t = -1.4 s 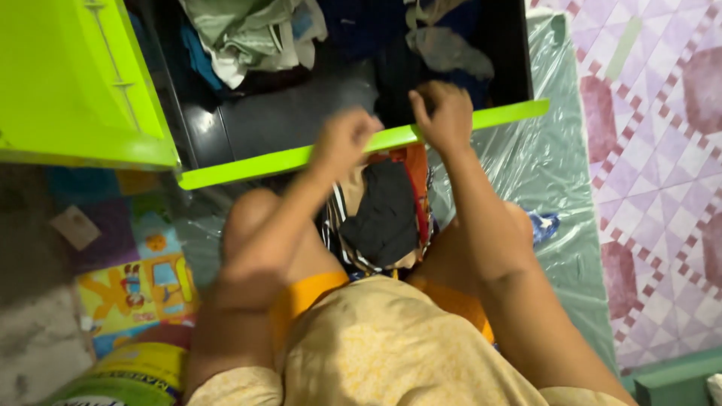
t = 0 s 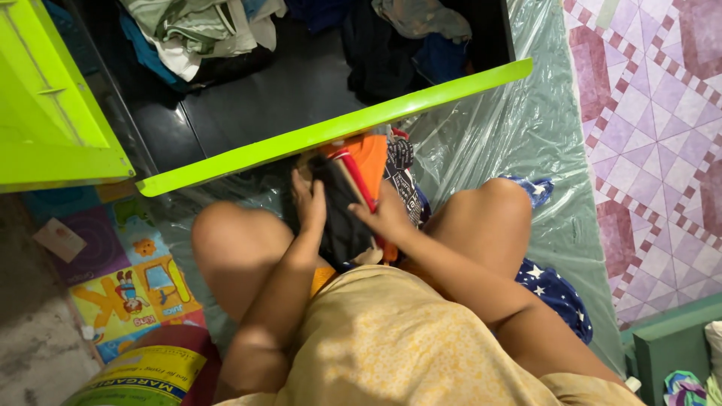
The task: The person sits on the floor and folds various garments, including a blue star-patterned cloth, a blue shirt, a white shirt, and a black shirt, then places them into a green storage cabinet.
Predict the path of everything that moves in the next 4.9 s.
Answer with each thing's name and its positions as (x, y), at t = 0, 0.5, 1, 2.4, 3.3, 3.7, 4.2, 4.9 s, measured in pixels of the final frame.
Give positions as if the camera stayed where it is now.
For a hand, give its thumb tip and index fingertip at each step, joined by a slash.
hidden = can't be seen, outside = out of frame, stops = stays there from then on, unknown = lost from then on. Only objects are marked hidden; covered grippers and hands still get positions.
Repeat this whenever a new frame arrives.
stack of black, tan and orange clothes: (347, 203) (345, 211) (354, 221) (304, 4) (261, 41) (276, 68) (274, 69) (284, 66)
stack of light blue and white clothes: hidden hidden hidden (384, 165) (384, 165) (384, 165) (384, 165) (372, 185)
small crumpled gray cloth: (423, 16) (423, 16) (423, 16) (423, 16) (423, 16) outside outside outside
left hand: (321, 177)/(294, 168) (284, 176)/(292, 172) (264, 162)/(296, 153) (269, 12)/outside (293, 54)/(260, 13) (292, 87)/(255, 54) (283, 83)/(253, 52) (317, 157)/(316, 169)
right hand: (350, 209)/(363, 177) (365, 212)/(365, 179) (413, 219)/(385, 188) (337, 40)/(347, 36) (300, 86)/(312, 50) (423, 17)/outside (421, 2)/outside (396, 152)/(406, 158)

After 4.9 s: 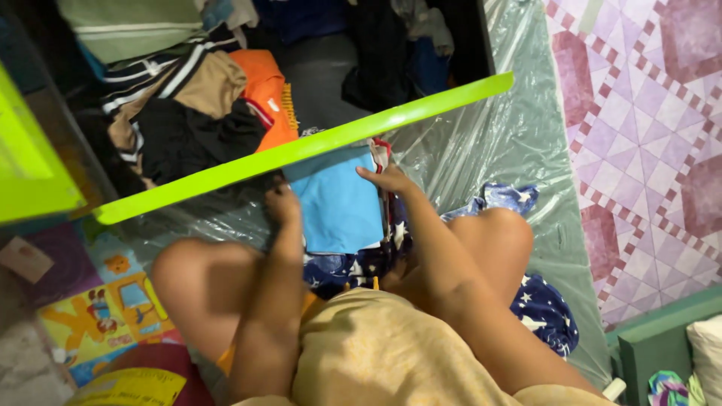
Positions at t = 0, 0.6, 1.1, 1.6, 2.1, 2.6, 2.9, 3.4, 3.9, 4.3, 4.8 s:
stack of light blue and white clothes: (337, 203) (388, 196) (374, 204) (419, 208) (474, 221) outside outside outside outside outside outside
left hand: (280, 175)/(281, 186) (363, 185)/(347, 182) (320, 180)/(330, 178) (365, 189)/(394, 192) (411, 196)/(420, 190) outside outside (342, 13)/outside (335, 30)/outside (335, 24)/outside (312, 65)/(290, 1)
right hand: (358, 172)/(372, 175) (401, 154)/(382, 161) (412, 163)/(392, 171) (478, 180)/(458, 180) (523, 216)/(511, 184) outside outside outside outside outside (335, 42)/outside

